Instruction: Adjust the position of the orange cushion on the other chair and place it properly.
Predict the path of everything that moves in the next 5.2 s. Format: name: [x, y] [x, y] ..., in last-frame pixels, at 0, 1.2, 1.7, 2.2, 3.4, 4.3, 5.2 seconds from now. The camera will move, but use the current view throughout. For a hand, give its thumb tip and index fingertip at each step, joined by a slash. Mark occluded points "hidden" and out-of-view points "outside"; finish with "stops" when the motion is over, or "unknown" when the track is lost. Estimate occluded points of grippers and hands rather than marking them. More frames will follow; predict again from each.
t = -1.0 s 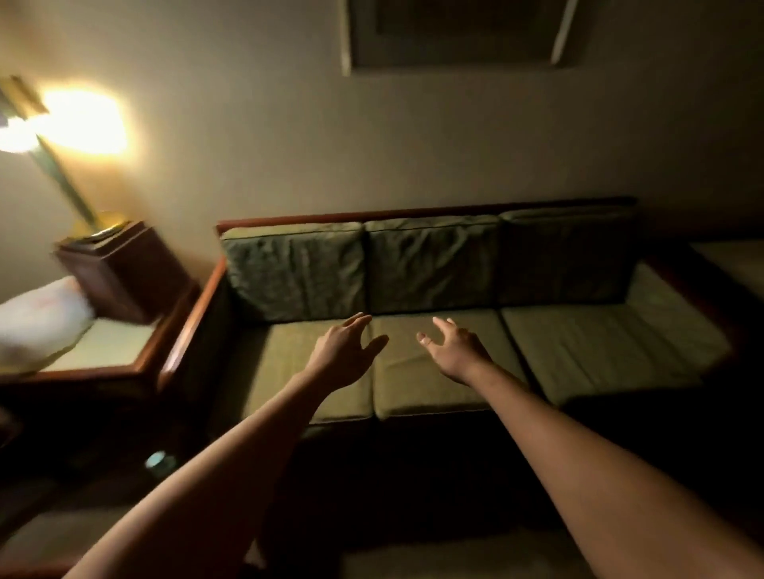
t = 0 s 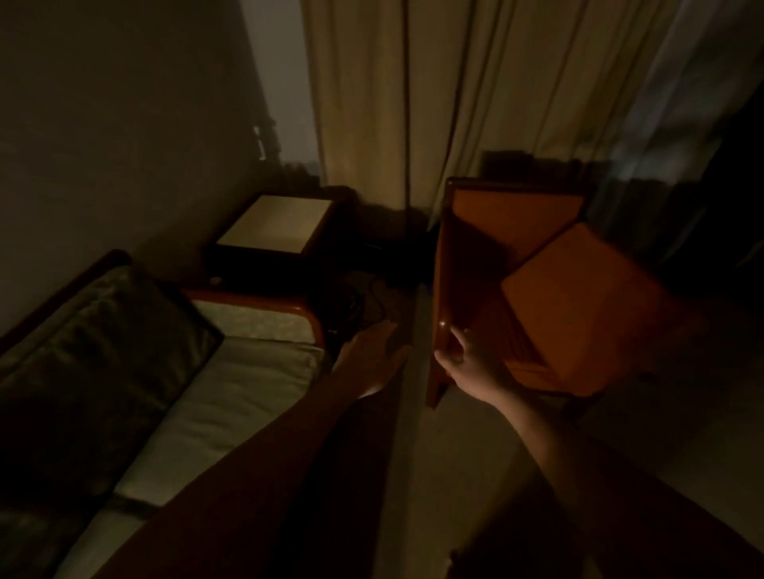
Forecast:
orange cushion: [593, 308] [593, 308] [586, 311] [579, 313] [522, 234] [519, 238] [517, 238]
left hand: [410, 348]/[393, 325] [633, 226]/[621, 226] unknown
right hand: [435, 347]/[451, 323] [659, 248]/[673, 259] unknown

